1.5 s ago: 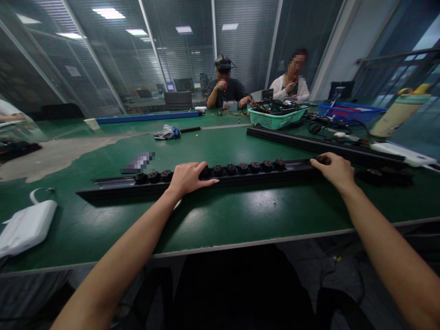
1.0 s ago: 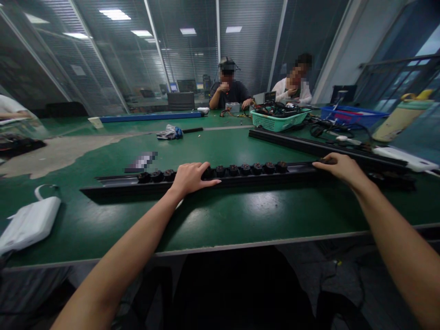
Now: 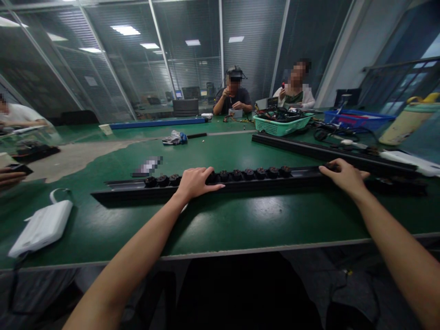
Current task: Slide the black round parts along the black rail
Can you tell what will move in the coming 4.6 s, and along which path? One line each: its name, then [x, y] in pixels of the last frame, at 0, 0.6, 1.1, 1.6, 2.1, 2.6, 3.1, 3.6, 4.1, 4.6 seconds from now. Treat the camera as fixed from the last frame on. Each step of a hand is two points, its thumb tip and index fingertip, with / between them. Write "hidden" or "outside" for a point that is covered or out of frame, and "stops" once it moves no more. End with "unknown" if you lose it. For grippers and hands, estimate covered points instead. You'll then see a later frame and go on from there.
black round part: [333, 168] [335, 167] [339, 167] [343, 167] [347, 167] [350, 166] [358, 168] [367, 170] hidden hidden

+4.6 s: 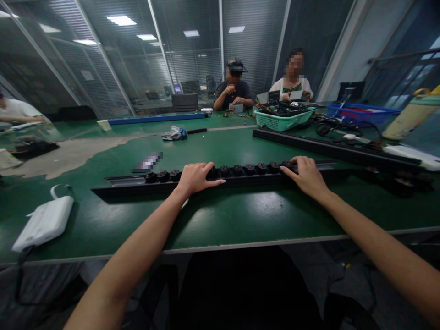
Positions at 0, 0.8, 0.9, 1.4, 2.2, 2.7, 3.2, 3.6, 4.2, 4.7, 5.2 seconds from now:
black round part: [289, 167] [291, 166] [291, 166] [294, 166] [297, 165] [298, 165] [300, 165] stops
right hand: [283, 169]/[289, 165] [284, 168]/[287, 164] [284, 168]/[287, 164] [286, 167]/[290, 165] [288, 167]/[291, 165] [289, 167]/[292, 164] [291, 167]/[293, 164] [291, 167]/[294, 163] [290, 167]/[294, 163] [292, 167]/[296, 163] [293, 167]/[298, 163]

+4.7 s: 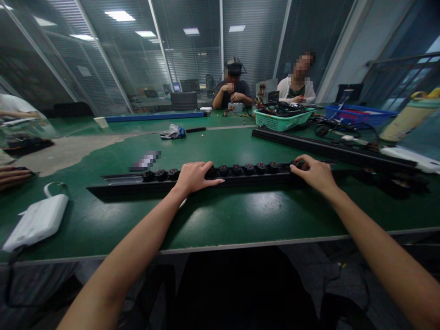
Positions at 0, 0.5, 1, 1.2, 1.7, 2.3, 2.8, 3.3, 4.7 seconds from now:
right hand: [290, 167]/[294, 164] [292, 167]/[296, 164] [293, 167]/[297, 164] [294, 167]/[298, 164] [292, 166]/[300, 165] [291, 166]/[299, 165] [292, 166]/[301, 165] stops

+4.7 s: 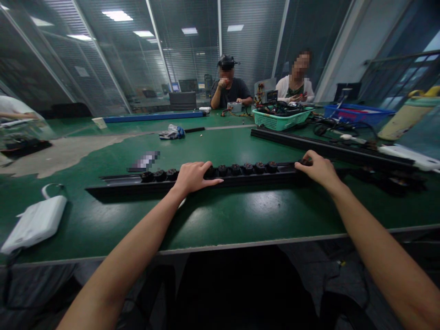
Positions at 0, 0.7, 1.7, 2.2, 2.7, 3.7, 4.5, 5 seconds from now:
black round part: [306, 163] [308, 162] [309, 163] [310, 162] [310, 163] [313, 162] [315, 162] [318, 161]
right hand: [295, 164]/[303, 164] [296, 164]/[305, 163] [299, 164]/[307, 163] [299, 164]/[308, 163] [300, 164]/[309, 163] [301, 165]/[311, 163] [304, 163]/[313, 163] [305, 164]/[314, 163]

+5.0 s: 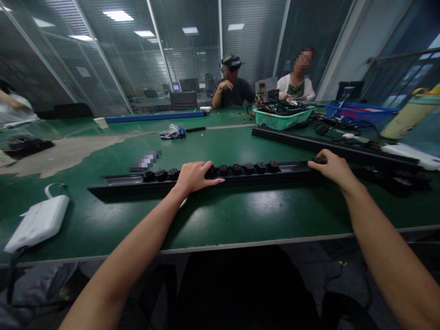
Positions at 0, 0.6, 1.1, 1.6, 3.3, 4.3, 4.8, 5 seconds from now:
black round part: [320, 160] [323, 160] [323, 161] [324, 161] hidden [331, 159] stops

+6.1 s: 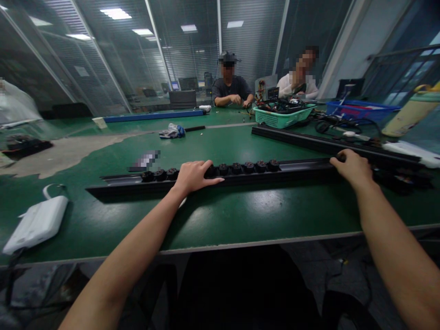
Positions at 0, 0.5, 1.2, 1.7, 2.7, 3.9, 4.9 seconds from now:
black round part: [341, 158] [342, 157] [343, 158] [343, 157] [359, 157] [369, 160] hidden
right hand: [330, 159]/[336, 157] [331, 159]/[339, 157] [332, 159]/[341, 156] [332, 158]/[340, 156] [344, 157]/[353, 157] [359, 159]/[364, 155] [270, 167]/[271, 164]

